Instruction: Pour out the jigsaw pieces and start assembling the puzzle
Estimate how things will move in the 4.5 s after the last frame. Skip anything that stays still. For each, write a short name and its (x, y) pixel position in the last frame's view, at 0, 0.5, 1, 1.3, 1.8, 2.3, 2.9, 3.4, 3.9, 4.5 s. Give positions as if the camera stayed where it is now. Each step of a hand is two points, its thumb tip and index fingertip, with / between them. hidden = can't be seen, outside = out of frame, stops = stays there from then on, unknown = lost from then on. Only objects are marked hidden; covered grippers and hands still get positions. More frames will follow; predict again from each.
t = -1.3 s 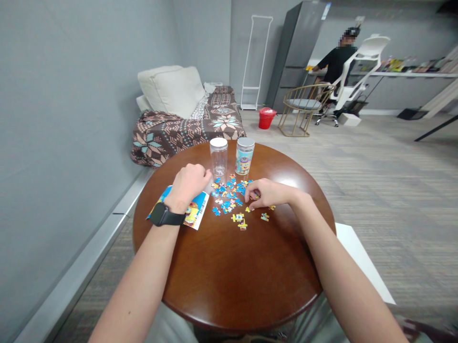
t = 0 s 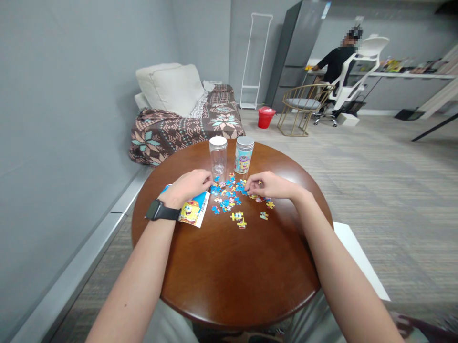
yellow jigsaw piece: (248, 191) (269, 179) hidden hidden hidden hidden hidden hidden hidden hidden
left hand: (212, 181)/(210, 187) (223, 183)/(224, 184) (230, 197)/(226, 186) (236, 198)/(233, 193) (241, 202)/(240, 200) (228, 184)/(225, 188) (230, 201)/(219, 199) (232, 199)/(224, 199) (225, 186)/(226, 193) (222, 185)/(224, 187)
right hand: (250, 198)/(246, 197) (274, 177)/(270, 178) (256, 186)/(255, 185) (255, 187)/(253, 185) (255, 193)/(254, 188) (253, 192)/(253, 188) (259, 181)/(257, 183) (260, 181)/(257, 183) (259, 184)/(256, 183) (247, 189)/(246, 183)

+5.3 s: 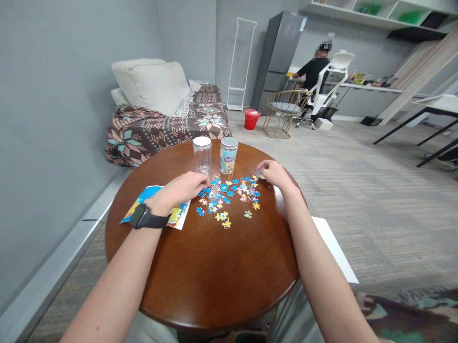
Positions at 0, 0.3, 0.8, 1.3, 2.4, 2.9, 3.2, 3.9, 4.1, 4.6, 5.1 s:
left hand: (204, 185)/(206, 190) (203, 184)/(206, 189) (205, 183)/(208, 187) (204, 182)/(207, 187) (205, 187)/(207, 187) (198, 181)/(199, 180) (195, 180)/(197, 179) (188, 175)/(191, 175) (194, 179)/(199, 180) (196, 188)/(200, 187) (192, 186)/(194, 188)
right hand: (264, 173)/(257, 172) (264, 178)/(257, 176) (257, 178)/(252, 178) (252, 175)/(248, 178) (248, 188)/(242, 184) (245, 201)/(241, 193) (243, 200)/(241, 194) (246, 181)/(245, 183) (251, 177)/(249, 179) (221, 183)/(211, 182) (215, 192)/(208, 196)

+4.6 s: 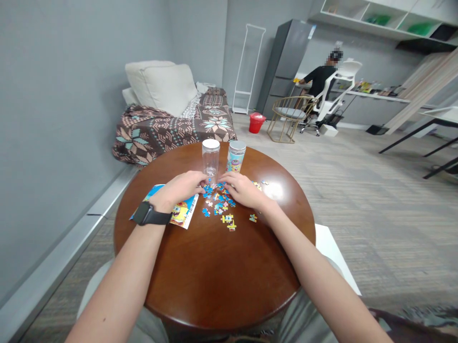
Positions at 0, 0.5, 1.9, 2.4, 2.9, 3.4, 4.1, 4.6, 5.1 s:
blue and pink jigsaw piece: hidden hidden hidden (216, 184) (259, 171) (264, 179) hidden hidden hidden
left hand: (203, 189)/(206, 188) (198, 187)/(200, 188) (199, 180)/(200, 182) (207, 183)/(210, 182) (214, 187)/(210, 188) (214, 191)/(213, 193) (215, 192)/(214, 194) (217, 190)/(215, 194) (224, 191)/(225, 195)
right hand: (227, 185)/(217, 184) (221, 194)/(214, 197) (220, 192)/(211, 190) (221, 191)/(212, 187) (262, 171)/(257, 170) (268, 179)/(265, 178) (256, 187)/(255, 184) (250, 191)/(249, 185) (247, 194)/(247, 188)

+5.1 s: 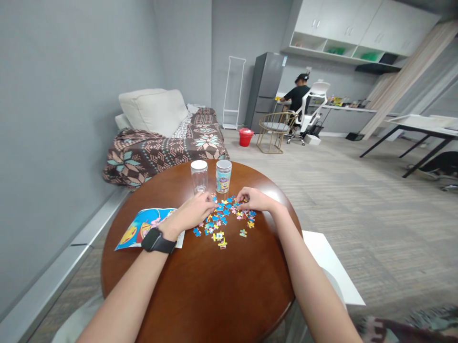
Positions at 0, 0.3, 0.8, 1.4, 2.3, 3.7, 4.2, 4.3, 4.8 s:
left hand: (214, 208)/(217, 212) (214, 209)/(216, 211) (215, 210)/(214, 213) (215, 210)/(216, 210) (214, 211)/(215, 210) (213, 205)/(212, 205) (204, 199)/(204, 201) (198, 198)/(198, 201) (195, 202)/(197, 206)
right hand: (237, 209)/(237, 204) (239, 201)/(241, 200) (243, 205)/(236, 203) (240, 218)/(241, 212) (247, 191)/(244, 190) (243, 194)/(239, 196) stops

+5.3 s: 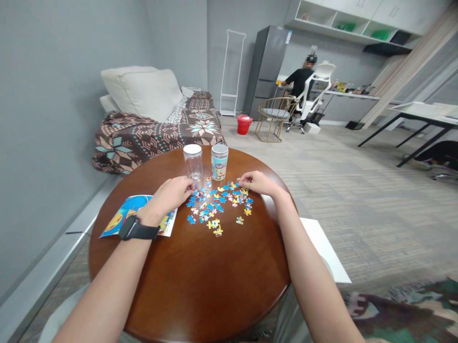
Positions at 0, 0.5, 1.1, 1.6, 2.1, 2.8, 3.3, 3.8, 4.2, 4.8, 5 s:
pink jigsaw piece: hidden (237, 193) (242, 179) (253, 179) (252, 181) (252, 181) hidden hidden hidden hidden hidden
left hand: (189, 190)/(192, 194) (191, 190)/(193, 193) (196, 190)/(195, 194) (196, 192)/(197, 194) (197, 193)/(197, 195) (188, 180)/(187, 187) (177, 240)/(173, 227) (185, 246)/(186, 237) (191, 249)/(187, 235) (185, 241)/(179, 239) (185, 238)/(177, 240)
right hand: (240, 184)/(239, 186) (233, 198)/(237, 194) (243, 181)/(243, 180) (255, 179)/(253, 177) (260, 184)/(255, 184) (259, 185)/(255, 184) (257, 182)/(251, 182) (240, 188)/(231, 189) (239, 189)/(230, 190) (243, 183)/(238, 186) (237, 184)/(232, 186)

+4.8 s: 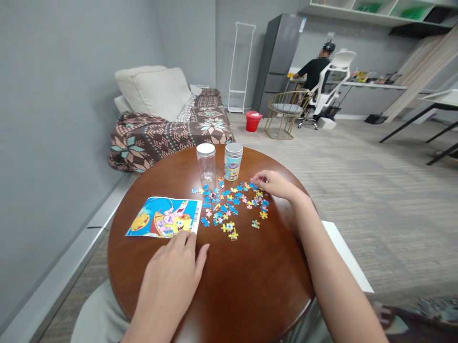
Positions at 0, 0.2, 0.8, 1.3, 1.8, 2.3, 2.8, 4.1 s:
yellow jigsaw piece: (234, 190) (234, 190) (234, 193) (238, 192) (252, 193) (243, 229) (243, 229) (239, 226)
left hand: (200, 244)/(193, 241) (200, 241)/(192, 242) (199, 241)/(193, 242) (198, 239)/(193, 242) (218, 243)/(229, 236) (218, 244)/(228, 239) (219, 245)/(227, 237) (221, 250)/(231, 236)
right hand: (258, 183)/(252, 186) (251, 185)/(246, 187) (237, 194)/(235, 193) (243, 193)/(237, 195) (261, 193)/(253, 198) (257, 203)/(253, 206) (261, 197)/(260, 197) (242, 223)/(236, 227)

